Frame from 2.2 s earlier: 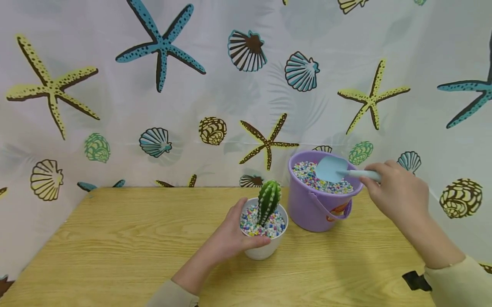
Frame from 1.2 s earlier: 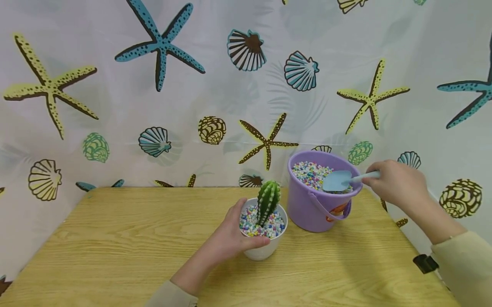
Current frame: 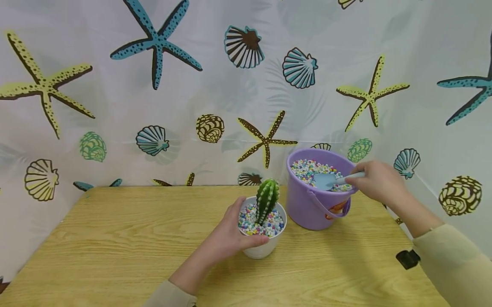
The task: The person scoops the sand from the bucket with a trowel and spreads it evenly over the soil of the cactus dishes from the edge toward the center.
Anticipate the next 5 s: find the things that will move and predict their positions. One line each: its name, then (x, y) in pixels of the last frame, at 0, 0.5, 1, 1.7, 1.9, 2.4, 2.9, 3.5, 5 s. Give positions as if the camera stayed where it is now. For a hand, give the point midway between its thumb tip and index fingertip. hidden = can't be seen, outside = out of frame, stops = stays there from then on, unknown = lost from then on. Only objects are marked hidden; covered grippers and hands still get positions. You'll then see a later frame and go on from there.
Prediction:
right hand: (323, 177) (324, 178) (319, 175) (318, 175) (319, 175) (325, 174) (328, 176) (330, 178) (329, 189)

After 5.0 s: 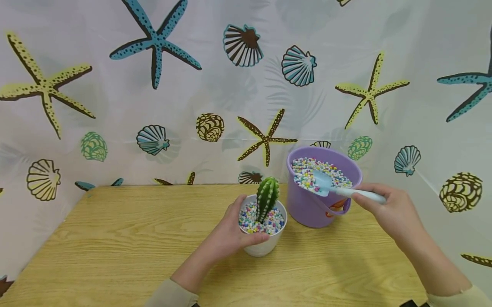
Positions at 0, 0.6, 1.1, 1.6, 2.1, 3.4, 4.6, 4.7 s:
light blue plastic trowel: (329, 187) (322, 198) (315, 203) (309, 208) (304, 211) (301, 209) stops
right hand: (329, 187) (323, 197) (316, 202) (310, 206) (304, 208) stops

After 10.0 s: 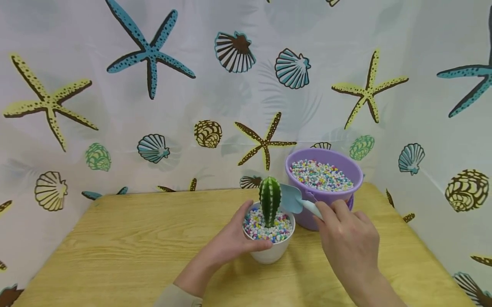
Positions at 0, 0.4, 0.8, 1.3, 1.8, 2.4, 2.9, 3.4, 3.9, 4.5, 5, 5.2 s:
light blue plastic trowel: (298, 200) (303, 194) (314, 181) (326, 165) (339, 166) (338, 167) (338, 165) (337, 168) (331, 173) (327, 173) stops
right hand: (297, 204) (304, 199) (315, 187) (325, 171) (332, 166) (328, 166) (329, 164) (326, 167) (322, 172) stops

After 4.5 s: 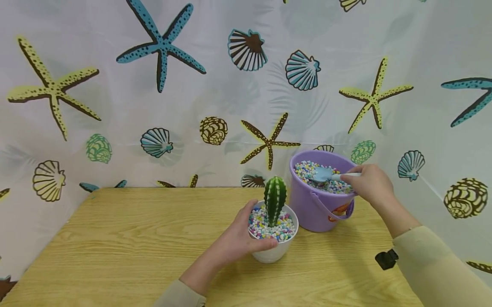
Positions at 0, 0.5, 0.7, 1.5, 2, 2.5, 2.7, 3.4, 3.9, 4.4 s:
light blue plastic trowel: (330, 176) (329, 176) (329, 175) (329, 175) (332, 170) (336, 171) (338, 172) (341, 172) (343, 174) (342, 177)
right hand: (322, 175) (322, 174) (322, 175) (322, 174) (325, 171) (329, 173) (330, 173) (334, 173) (337, 175) (337, 178)

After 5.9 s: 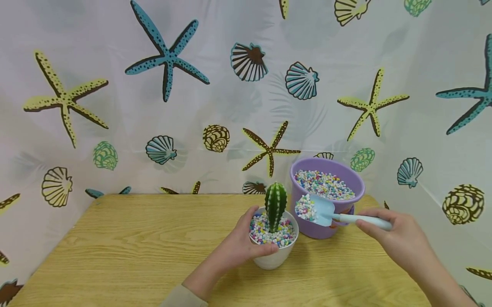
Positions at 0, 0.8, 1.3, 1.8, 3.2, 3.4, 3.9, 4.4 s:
light blue plastic trowel: (331, 214) (318, 226) (316, 225) (315, 223) (311, 216) stops
right hand: (332, 212) (319, 221) (315, 220) (313, 219) stops

